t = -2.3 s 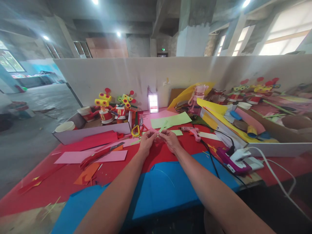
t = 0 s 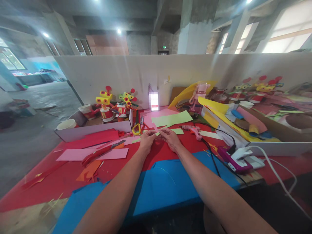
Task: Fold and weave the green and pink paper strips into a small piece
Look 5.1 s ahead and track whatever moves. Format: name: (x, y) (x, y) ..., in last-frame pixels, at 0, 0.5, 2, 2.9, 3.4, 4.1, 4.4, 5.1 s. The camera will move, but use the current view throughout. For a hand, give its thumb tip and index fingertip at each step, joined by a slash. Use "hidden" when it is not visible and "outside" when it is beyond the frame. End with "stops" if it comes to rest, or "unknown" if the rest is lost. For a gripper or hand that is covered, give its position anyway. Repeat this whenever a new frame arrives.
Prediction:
green and pink woven paper strips: (158, 133) (157, 132) (161, 129) stops
left hand: (160, 133)/(158, 133) (160, 134)/(156, 133) (156, 130)/(153, 130) (157, 131)/(158, 130) stops

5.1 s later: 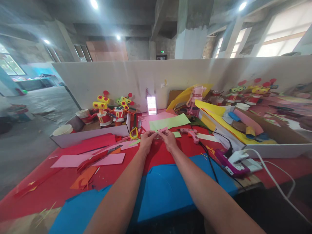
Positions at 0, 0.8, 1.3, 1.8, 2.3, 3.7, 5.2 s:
left hand: (158, 133)/(156, 133) (158, 133)/(156, 134) (158, 134)/(156, 134) (159, 134)/(157, 133) (158, 133)/(155, 133) (147, 114)/(151, 112) (158, 130)/(156, 132)

